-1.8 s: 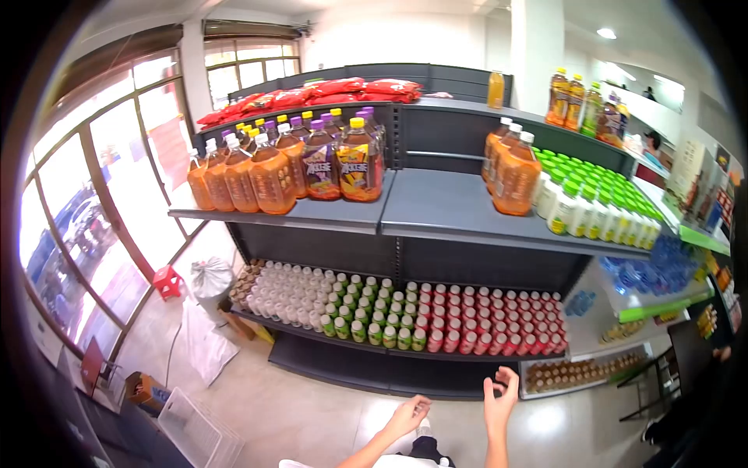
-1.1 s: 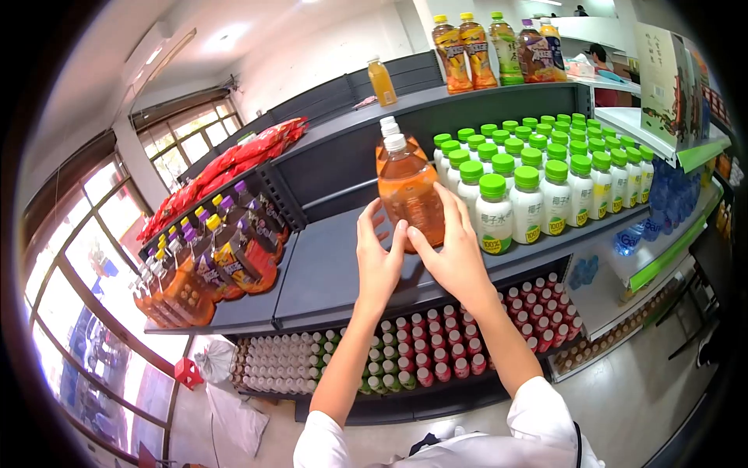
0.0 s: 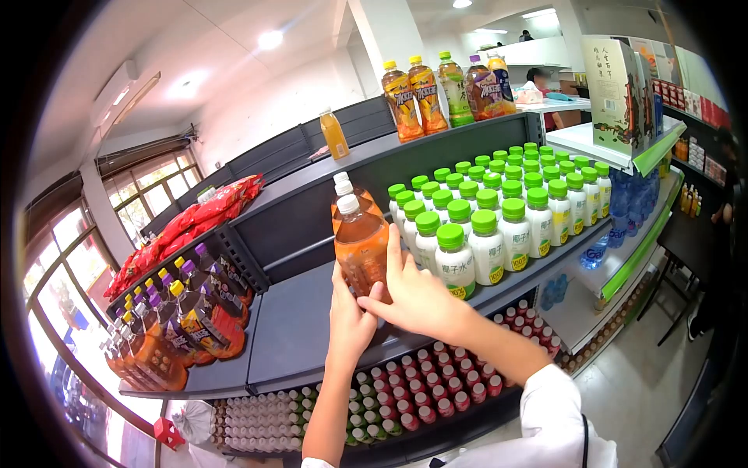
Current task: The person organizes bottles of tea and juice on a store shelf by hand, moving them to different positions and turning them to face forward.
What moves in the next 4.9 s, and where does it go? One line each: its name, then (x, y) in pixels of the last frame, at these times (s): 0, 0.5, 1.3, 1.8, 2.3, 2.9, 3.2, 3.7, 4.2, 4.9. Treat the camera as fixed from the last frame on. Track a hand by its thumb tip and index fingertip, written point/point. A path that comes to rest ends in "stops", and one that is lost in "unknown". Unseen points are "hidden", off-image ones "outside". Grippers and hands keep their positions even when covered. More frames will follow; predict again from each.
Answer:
small yellow-capped iced tea bottle: (401, 102) (401, 102) (405, 110) (394, 101) (401, 456) outside hidden hidden hidden hidden
left hand: (378, 284)/(342, 253) (377, 284)/(337, 256) (378, 284)/(337, 257) (379, 284)/(336, 256) (460, 457)/(439, 408) outside unknown
right hand: (366, 297)/(397, 227) (380, 90)/(390, 65) (383, 89)/(379, 58) (364, 83)/(386, 56) outside/(388, 439) outside unknown

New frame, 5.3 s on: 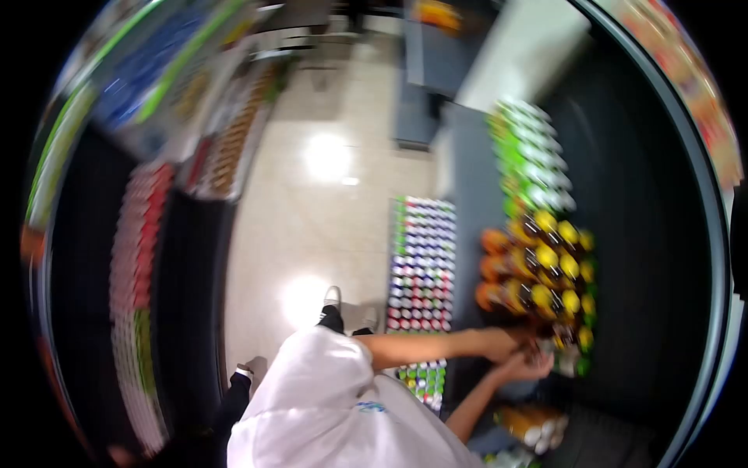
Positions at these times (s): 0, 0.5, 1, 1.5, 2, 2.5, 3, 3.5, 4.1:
left hand: (518, 360)/(531, 344) (315, 311)/(318, 290) (133, 311)/(132, 301) (53, 251)/(49, 244) unknown
right hand: (534, 343)/(551, 351) (290, 290)/(292, 275) (121, 316)/(117, 309) (47, 253)/(40, 250) unknown

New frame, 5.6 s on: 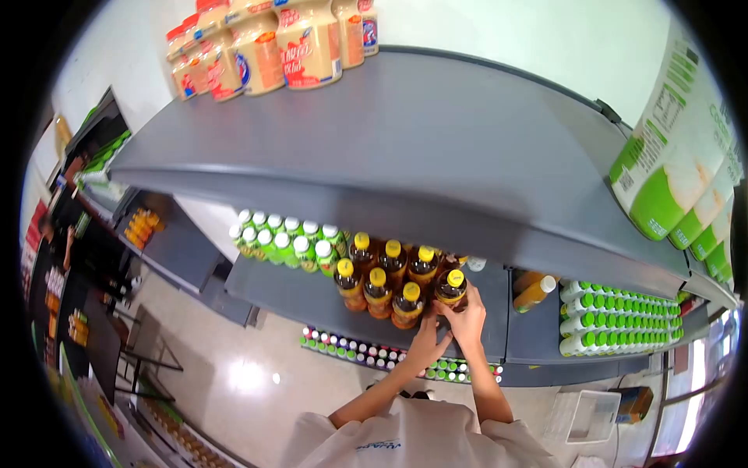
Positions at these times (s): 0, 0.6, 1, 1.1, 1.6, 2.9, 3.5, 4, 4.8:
small yellow-capped iced tea bottle: (451, 290) (425, 300) (407, 307) (407, 307) hidden hidden hidden hidden hidden
left hand: (452, 332)/(433, 303) (443, 346)/(445, 338) (474, 423)/(486, 414) (462, 455)/(474, 449) outside unknown
right hand: (438, 299)/(461, 277) (454, 314)/(463, 308) (488, 428)/(506, 425) (474, 460)/(487, 460) outside unknown

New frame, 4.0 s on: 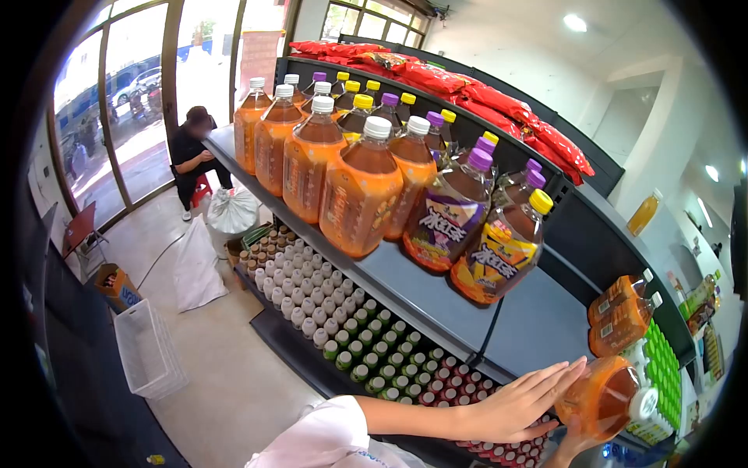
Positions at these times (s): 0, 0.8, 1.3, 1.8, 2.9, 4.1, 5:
large white-capped orange tea bottle: (602, 399) (449, 260) (430, 231) (419, 228) (426, 236) stops
large white-capped orange tea bottle: (621, 325) (621, 325) (621, 325) (621, 325) (607, 342) (469, 260) (479, 281)
left hand: (550, 420)/(575, 364) (429, 315)/(386, 240) (412, 285)/(404, 242) (410, 292)/(373, 232) (568, 410)/(586, 370) (492, 322)/(471, 270) (544, 337)/(536, 294)
right hand: (577, 406)/(627, 386) (435, 293)/(483, 266) (401, 269)/(450, 230) unknown

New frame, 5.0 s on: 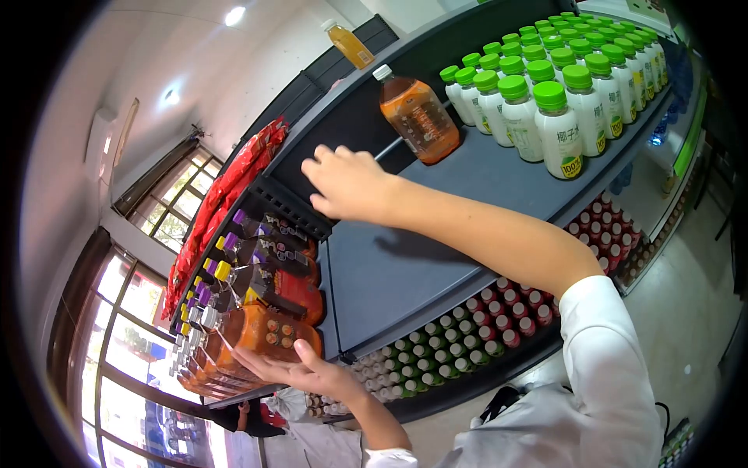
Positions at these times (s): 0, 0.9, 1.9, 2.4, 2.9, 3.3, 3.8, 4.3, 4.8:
large white-capped orange tea bottle: (418, 117) (420, 123) (422, 114) (416, 122) (412, 126) (416, 122) (407, 127) (406, 125) (401, 129)
left hand: (295, 330)/(238, 342) (371, 180)/(331, 150) (364, 185)/(331, 158) (364, 184)/(333, 157) (365, 184)/(334, 158) (368, 185)/(336, 158) (367, 184)/(336, 158) (369, 185)/(339, 159) (374, 186)/(344, 160)
right hand: (320, 195)/(322, 171) (375, 112)/(381, 68) (381, 107)/(398, 68) (371, 102)/(384, 78) (363, 106)/(372, 84) (367, 107)/(380, 76) (356, 116)/(370, 87) (361, 128)/(371, 88) (365, 138)/(366, 89)

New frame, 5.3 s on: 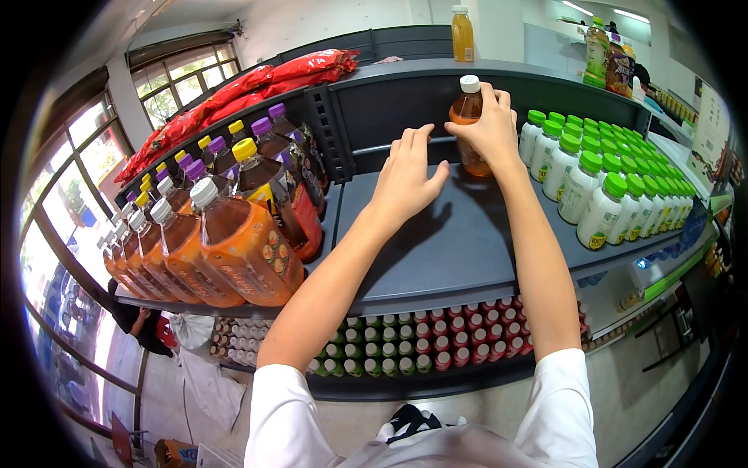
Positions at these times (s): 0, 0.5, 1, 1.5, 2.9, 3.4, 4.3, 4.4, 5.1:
large white-capped orange tea bottle: (472, 131) (470, 131) (454, 143) (455, 145) (441, 143) (444, 143) (448, 146) stops
left hand: (443, 162)/(430, 125) (443, 165)/(430, 127) (450, 170)/(425, 125) (450, 158)/(420, 125) (458, 154)/(415, 114) (458, 153)/(418, 111) (454, 147)/(413, 104) (443, 137)/(413, 103) (427, 132)/(411, 110)
right hand: (450, 123)/(477, 85) (450, 130)/(474, 87) (434, 122)/(461, 88) (451, 96)/(464, 97) (434, 107)/(441, 92) (428, 109)/(446, 96) (426, 109)/(436, 98) (429, 107)/(440, 96) (434, 105)/(440, 94)

